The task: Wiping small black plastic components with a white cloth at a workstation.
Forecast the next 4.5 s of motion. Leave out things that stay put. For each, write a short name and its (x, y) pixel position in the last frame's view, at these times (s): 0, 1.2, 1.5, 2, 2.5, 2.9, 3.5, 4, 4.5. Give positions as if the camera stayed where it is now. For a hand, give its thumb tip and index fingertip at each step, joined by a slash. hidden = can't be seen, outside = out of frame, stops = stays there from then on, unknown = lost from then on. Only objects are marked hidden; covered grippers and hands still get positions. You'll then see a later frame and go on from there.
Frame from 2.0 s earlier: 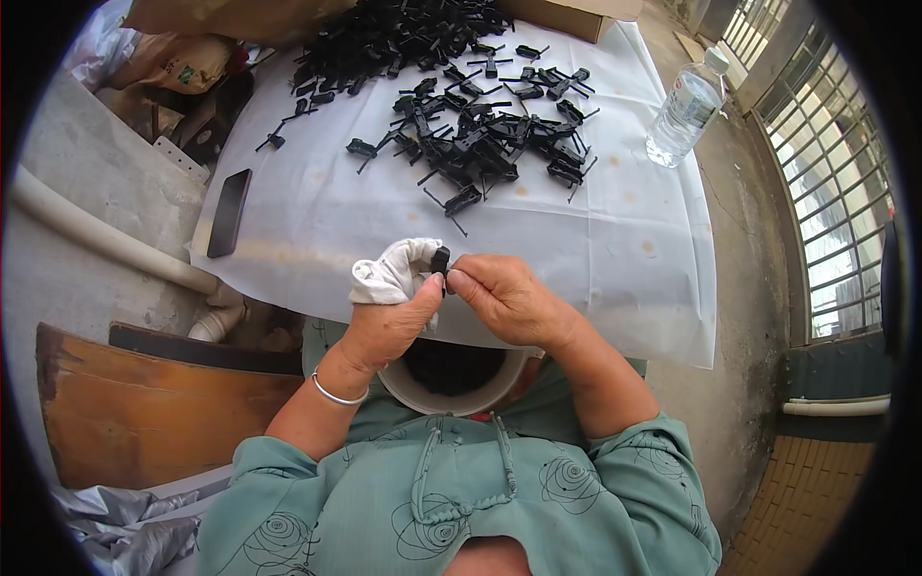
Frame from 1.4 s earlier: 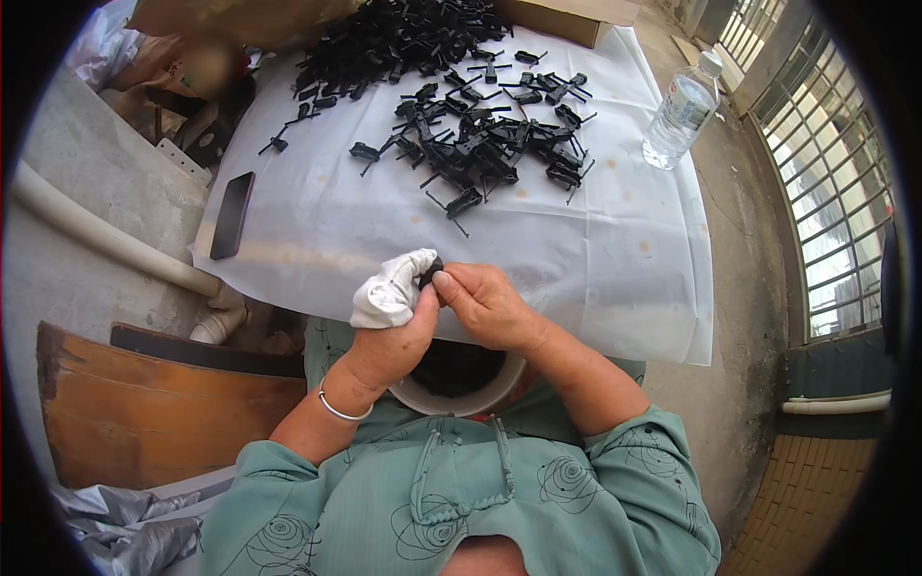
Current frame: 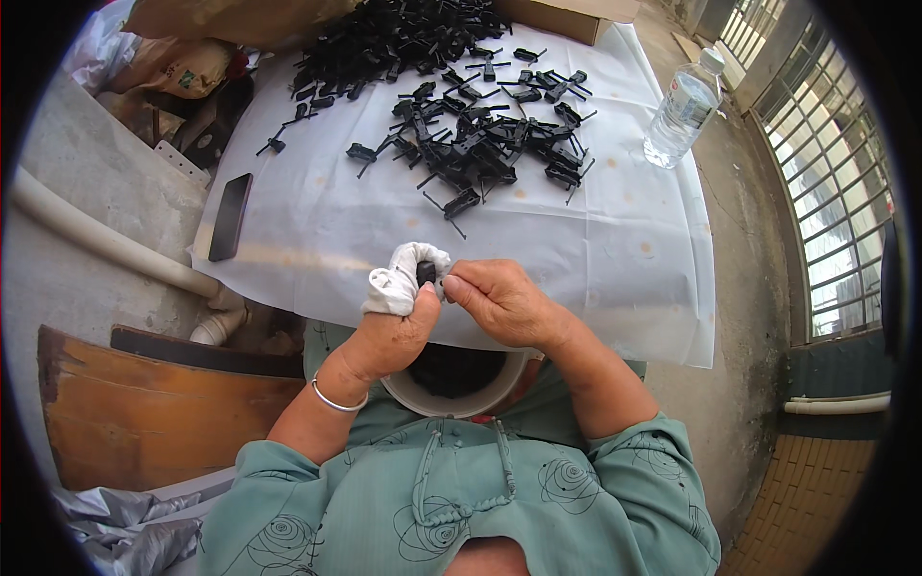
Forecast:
black plastic component: (460, 204) (418, 248) (445, 275) (432, 270) (430, 277) (409, 255) (426, 269) hidden hidden
black plastic component: (562, 176) (562, 176) (562, 176) (562, 176) (562, 176) (562, 176) (562, 176) (562, 176) (493, 208)
left hand: (434, 287)/(441, 258) (426, 253)/(418, 231) (430, 272)/(433, 248) (435, 287)/(431, 251) (431, 290)/(432, 254) (420, 269)/(413, 242) (433, 284)/(443, 259) (430, 327)/(446, 293) (452, 252)/(448, 222)
right hand: (446, 285)/(454, 293) (441, 287)/(446, 282) (442, 268)/(459, 270) (439, 274)/(450, 289) (436, 280)/(435, 300) (457, 284)/(457, 279) (447, 278)/(455, 285) (566, 176)/(571, 174) (523, 223)/(530, 212)

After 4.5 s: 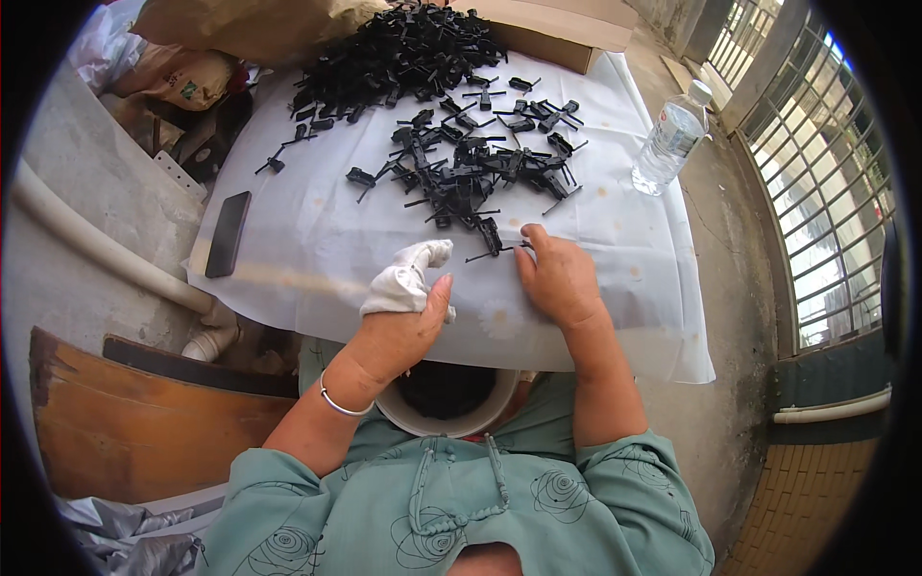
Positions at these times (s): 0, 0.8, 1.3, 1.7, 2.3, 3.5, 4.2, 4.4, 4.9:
black plastic component: (490, 236) (459, 271) (444, 281) (423, 271) (434, 282) hidden hidden hidden hidden
black plastic component: hidden (469, 217) (469, 217) (469, 217) (469, 217) (445, 269) (427, 275) (433, 279) (433, 282)
left hand: (450, 278)/(446, 249) (457, 287)/(460, 262) (446, 292)/(446, 266) (429, 286)/(436, 252) (435, 299)/(443, 275) (444, 289)/(443, 263) (430, 283)/(437, 260) (439, 293)/(447, 270) (435, 302)/(448, 277)
right hand: (517, 250)/(523, 239) (468, 263)/(475, 275) (450, 276)/(446, 295) (457, 290)/(457, 276) (441, 290)/(451, 301) (454, 269)/(465, 286) (451, 287)/(455, 275) (448, 283)/(459, 283) (445, 286)/(454, 295)

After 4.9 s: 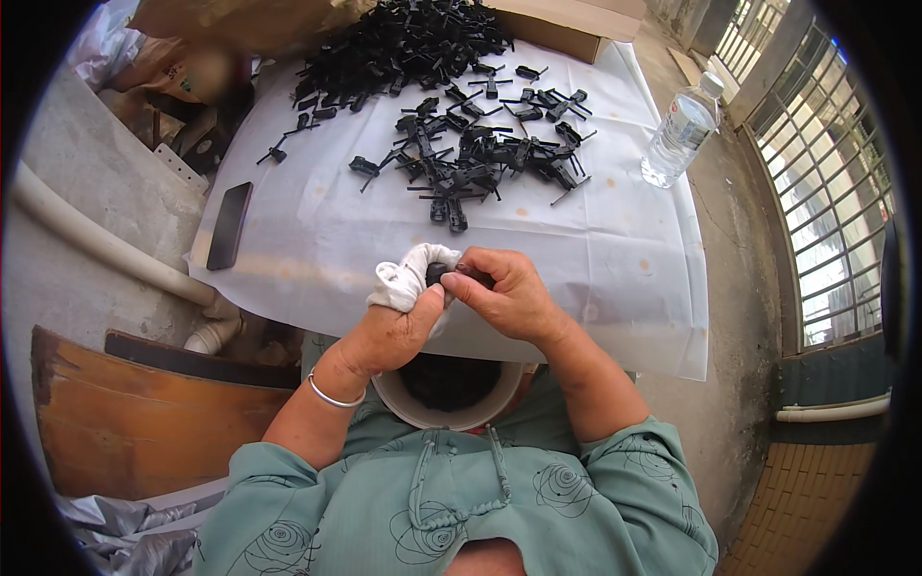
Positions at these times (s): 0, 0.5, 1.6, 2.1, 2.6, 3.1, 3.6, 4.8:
black plastic component: (457, 217) (457, 217) (440, 256) (434, 260) (425, 270) (409, 265) (417, 271) hidden
black plastic component: (438, 210) (438, 210) (438, 210) (438, 210) (438, 210) (438, 210) (438, 210) (424, 251)
left hand: (439, 293)/(452, 268) (426, 295)/(431, 270) (431, 275)/(439, 247) (437, 280)/(440, 253) (427, 280)/(426, 254) (415, 275)/(420, 248) (420, 286)/(430, 259) (428, 263)/(435, 247)
right hand: (449, 277)/(459, 287) (424, 284)/(437, 294) (433, 294)/(446, 280) (448, 262)/(457, 276) (431, 265)/(434, 286) (440, 282)/(443, 267) (425, 278)/(437, 292) (425, 298)/(433, 279)

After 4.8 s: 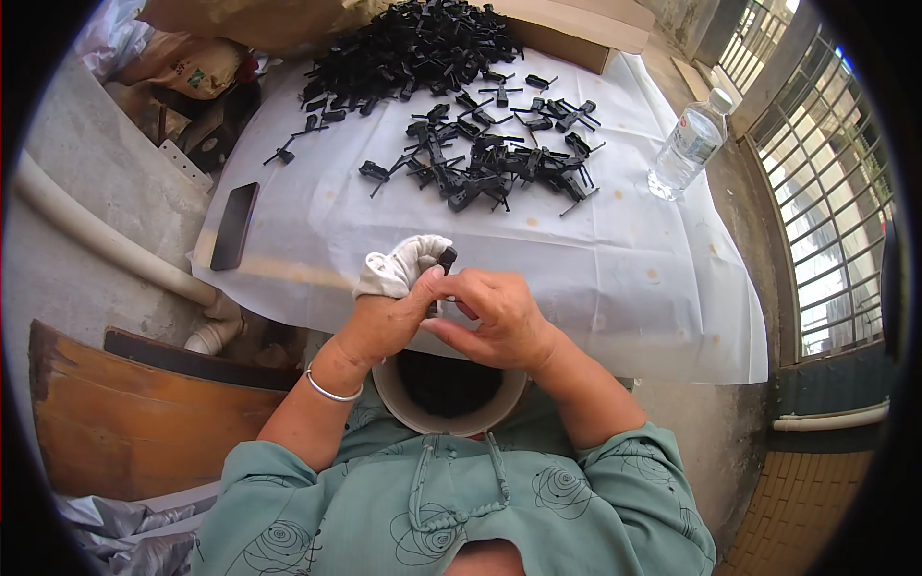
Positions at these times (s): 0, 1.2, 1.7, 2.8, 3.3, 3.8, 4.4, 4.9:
small dark trimming knife: hidden (487, 285) hidden hidden (526, 259) (513, 286) stops
black plastic component: (447, 261) (431, 271) (440, 272) hidden hidden hidden hidden hidden
bunch of black plastic components: (475, 183) (475, 183) (475, 183) (504, 217) (477, 225) stops
black plastic component: hidden hidden hidden hidden hidden (482, 273) (464, 273) (437, 261)
left hand: (441, 270)/(447, 255) (436, 284)/(444, 250) (440, 292)/(449, 263) (496, 235)/(506, 213) (435, 243)/(450, 240) (476, 274)/(481, 252) (467, 282)/(470, 252) (450, 278)/(452, 242)
right hand: (437, 306)/(446, 287) (457, 288)/(462, 281) (448, 278)/(456, 295) (520, 237)/(538, 229) (518, 264)/(523, 262) (481, 284)/(501, 284) (472, 274)/(481, 293) (483, 291)/(486, 282)

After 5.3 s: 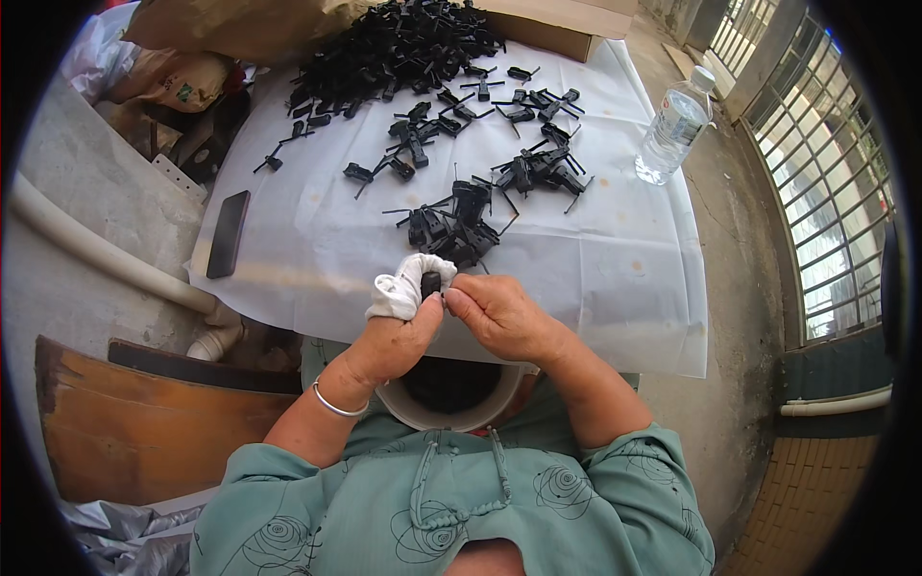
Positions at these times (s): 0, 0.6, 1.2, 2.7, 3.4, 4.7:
black plastic component: (460, 259) (460, 259) (452, 291) (431, 289) hidden hidden
black plastic component: hidden hidden hidden hidden (450, 267) (414, 258)
left hand: (441, 300)/(449, 275) (435, 308)/(426, 281) (455, 303)/(455, 267) (436, 302)/(443, 276) (409, 263)/(425, 259) (421, 273)/(417, 248)
right hand: (448, 295)/(460, 305) (477, 274)/(494, 282) (456, 277)/(481, 283) (447, 296)/(459, 306) (470, 276)/(471, 252) (458, 291)/(457, 285)

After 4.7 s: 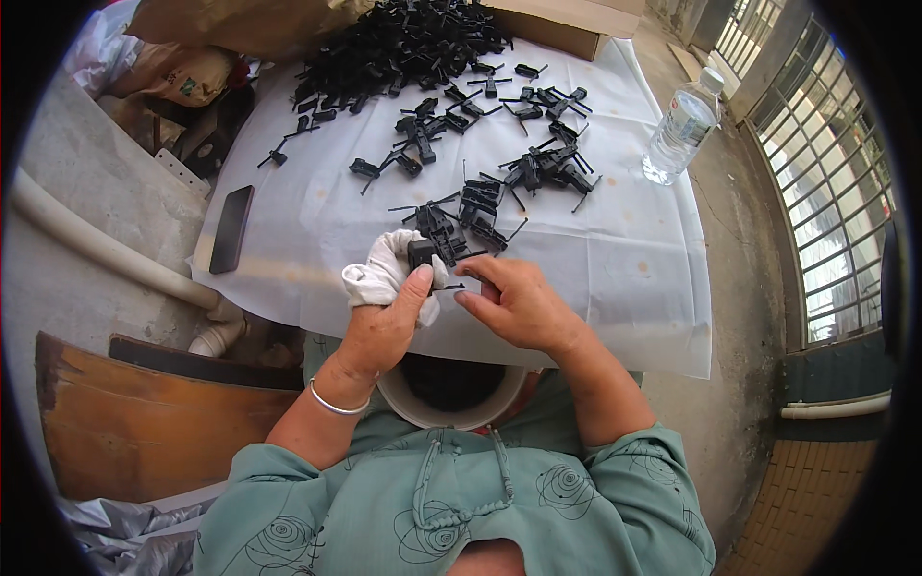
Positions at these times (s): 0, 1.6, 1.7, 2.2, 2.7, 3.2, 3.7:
black plastic component: (421, 255) (420, 305) (425, 309) hidden hidden hidden hidden
black plastic component: hidden (434, 251) (434, 251) (427, 256) (440, 281) (420, 279) (428, 291)
left hand: (428, 270)/(424, 244) (431, 321)/(439, 291) (430, 325)/(438, 294) (426, 276)/(414, 249) (438, 298)/(440, 266) (432, 292)/(422, 253) (437, 308)/(445, 279)
right hand: (464, 289)/(464, 283) (438, 314)/(451, 320) (434, 315)/(447, 325) (465, 281)/(469, 270) (450, 285)/(460, 297) (462, 280)/(462, 283) (451, 304)/(463, 307)

